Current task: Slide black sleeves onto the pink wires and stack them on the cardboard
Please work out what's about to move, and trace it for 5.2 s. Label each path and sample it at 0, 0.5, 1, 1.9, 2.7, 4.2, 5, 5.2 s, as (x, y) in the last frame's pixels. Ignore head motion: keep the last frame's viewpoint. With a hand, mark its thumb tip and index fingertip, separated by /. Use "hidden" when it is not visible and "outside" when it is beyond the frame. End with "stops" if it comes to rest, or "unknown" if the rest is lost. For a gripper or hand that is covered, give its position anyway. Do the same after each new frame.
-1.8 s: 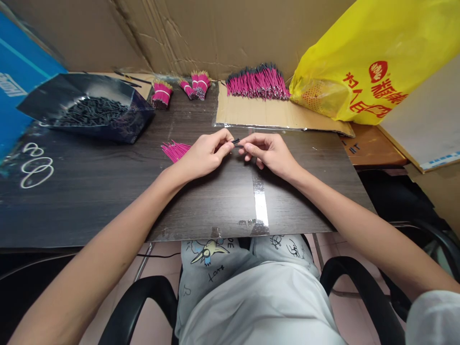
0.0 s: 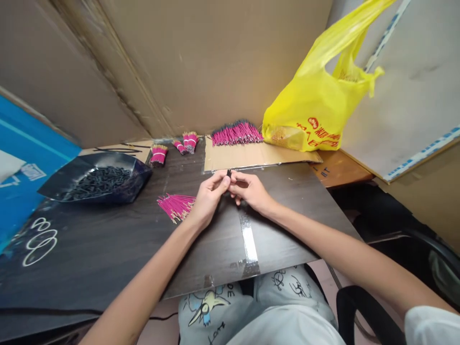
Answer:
small bunch of pink wires with black sleeves: (229, 178) (228, 180) (232, 171) (224, 138) hidden hidden hidden hidden
left hand: (233, 178)/(236, 181) (233, 178)/(236, 180) (230, 178)/(230, 168) (235, 197)/(238, 193) (228, 197)/(237, 187) (305, 179)/(308, 136) (298, 189)/(293, 148) (297, 191)/(287, 151)
right hand: (222, 190)/(229, 187) (222, 189)/(228, 189) (230, 178)/(234, 181) (223, 135)/(223, 134) (222, 128)/(223, 129) (271, 29)/(263, 33) (248, 41)/(247, 39) (248, 43)/(243, 41)

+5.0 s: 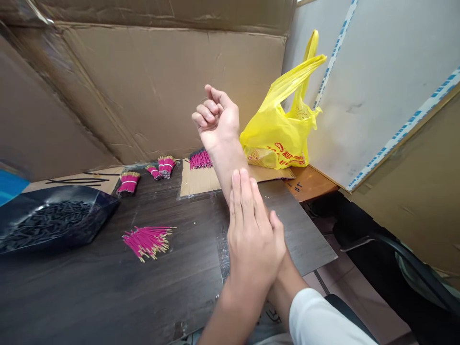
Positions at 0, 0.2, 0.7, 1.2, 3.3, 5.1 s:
left hand: (266, 216)/(255, 180) (265, 218)/(249, 183) (271, 219)/(253, 184) (271, 219)/(249, 184) (59, 200)/(56, 207) unknown
right hand: (210, 92)/(209, 91) (211, 93)/(206, 93) (215, 96)/(212, 94) (218, 95)/(217, 93) (267, 73)/(270, 67) (281, 55)/(270, 42)

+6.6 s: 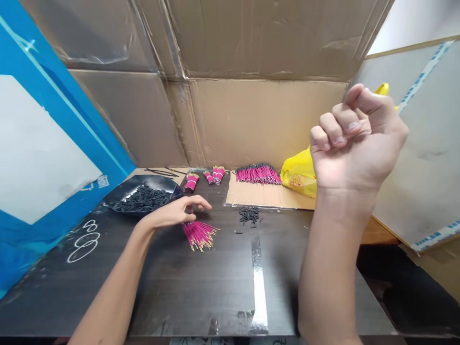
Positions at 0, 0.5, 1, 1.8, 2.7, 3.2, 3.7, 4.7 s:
small bunch of pink wires: hidden hidden (215, 230) (219, 232) (231, 221) (231, 225) (239, 231) (240, 232)
left hand: (193, 219)/(210, 210) (198, 241)/(210, 231) (217, 234)/(214, 232) (223, 233)/(221, 233) (233, 224)/(233, 226) (235, 230)/(232, 233) (242, 235)/(238, 237) (241, 235)/(239, 236)
right hand: (359, 95)/(357, 92) (238, 235)/(239, 238) (244, 234)/(245, 234) (244, 230)/(242, 229) (260, 219)/(257, 218) (263, 226)/(260, 227) (249, 229)/(248, 230) (248, 233)/(245, 235)

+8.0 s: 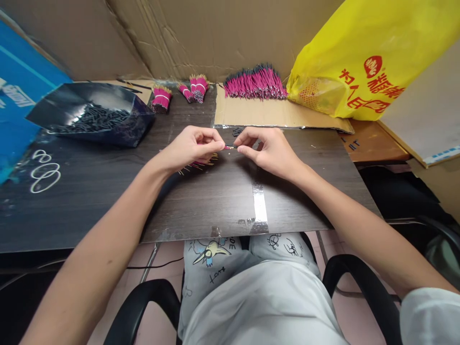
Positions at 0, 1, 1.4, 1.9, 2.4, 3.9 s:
small bunch of pink wires: (226, 148) (227, 148) (228, 149) (221, 137) (225, 141) (227, 138)
left hand: (228, 147)/(219, 152) (229, 148)/(220, 154) (231, 151)/(223, 155) (222, 138)/(215, 141) (227, 140)/(219, 144) (229, 137)/(223, 143)
right hand: (238, 151)/(237, 149) (236, 153)/(237, 152) (232, 152)/(238, 155) (260, 146)/(256, 146) (247, 141)/(240, 144) (244, 137)/(246, 139)

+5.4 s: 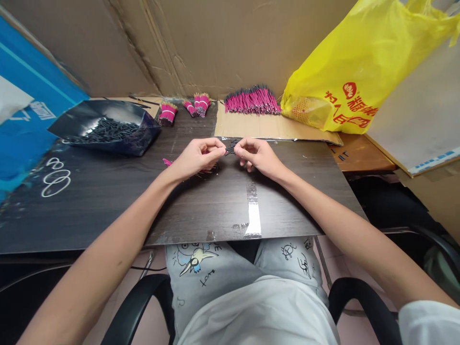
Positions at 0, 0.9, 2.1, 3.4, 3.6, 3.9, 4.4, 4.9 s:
small bunch of pink wires: (226, 150) (231, 156) (227, 146) (236, 100) (235, 103) (230, 103) hidden hidden
left hand: (229, 153)/(224, 156) (234, 161)/(229, 166) (229, 143)/(230, 147) (210, 145)/(219, 145) (212, 146)/(219, 146) (204, 144)/(211, 147) (203, 168)/(204, 166) (205, 163)/(202, 165)
right hand: (230, 149)/(237, 154) (231, 156)/(234, 155) (221, 156)/(227, 154) (235, 93)/(236, 93) (234, 96)/(236, 95) (229, 99)/(231, 97) (215, 171)/(226, 170) (229, 164)/(231, 164)

